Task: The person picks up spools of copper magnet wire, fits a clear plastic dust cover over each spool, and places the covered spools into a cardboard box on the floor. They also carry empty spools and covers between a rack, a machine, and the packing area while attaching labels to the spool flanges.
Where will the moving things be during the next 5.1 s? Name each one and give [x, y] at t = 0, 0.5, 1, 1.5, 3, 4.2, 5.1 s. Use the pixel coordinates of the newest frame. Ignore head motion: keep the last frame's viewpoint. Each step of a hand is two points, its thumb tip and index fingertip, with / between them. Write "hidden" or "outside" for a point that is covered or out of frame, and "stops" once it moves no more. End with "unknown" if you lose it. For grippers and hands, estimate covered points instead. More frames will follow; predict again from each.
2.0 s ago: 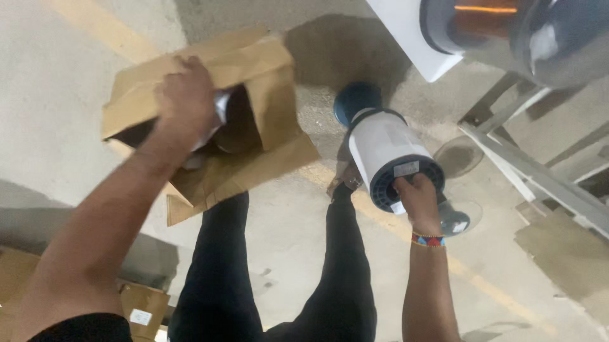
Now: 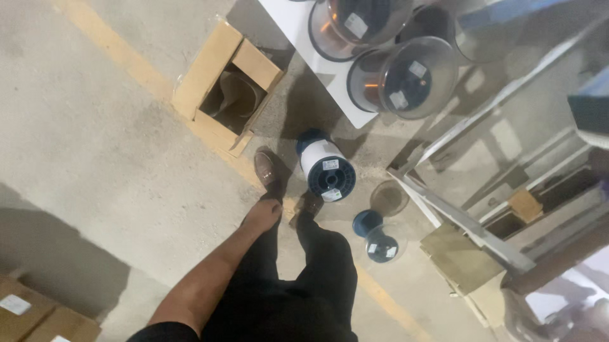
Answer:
copper wire spool with dark blue flanges: [326, 171] [326, 171] [326, 171] [326, 171] [326, 171] [320, 159] [320, 159]
white wrapping paper: [319, 155] [319, 155] [319, 155] [319, 155] [319, 158] [225, 77] [237, 113]
left hand: [288, 202]/[285, 201] [302, 186]/[296, 190] [342, 190]/[334, 190] [310, 173]/[301, 169] [323, 174]/[306, 169] [215, 108]/[207, 73] [252, 98]/[251, 95]
right hand: [567, 305]/[571, 311] [591, 283]/[600, 292] outside [599, 259]/[603, 256] [608, 236]/outside [239, 100]/[236, 88] [348, 209]/[349, 204]

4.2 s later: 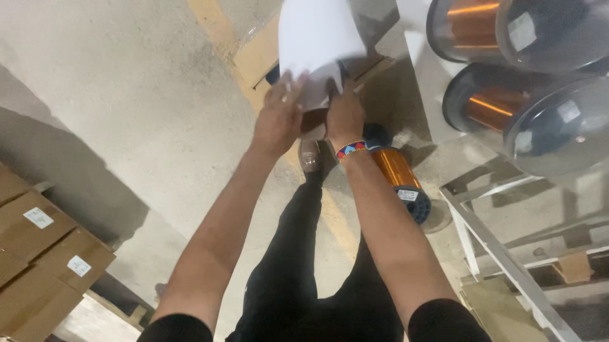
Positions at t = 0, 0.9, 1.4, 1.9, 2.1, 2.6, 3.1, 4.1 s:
copper wire spool with dark blue flanges: [400, 183] [400, 183] [388, 185] [386, 189] [385, 189] [386, 187] [387, 188] [379, 188]
white wrapping paper: [317, 48] [306, 87] [316, 128] stops
left hand: [306, 98]/[313, 51] [335, 78]/[334, 72] [349, 181]/[350, 174] [365, 190]/[365, 185] [343, 184]/[346, 180] [388, 196]/[376, 179] [364, 193]/[364, 190] [379, 203]/[372, 191]
right hand: [332, 89]/[333, 71] [410, 245]/[413, 241] [403, 202]/[411, 185] [406, 194]/[409, 177] [407, 194]/[409, 177] [410, 192]/[411, 176] [406, 193]/[408, 176] [389, 200]/[388, 189]

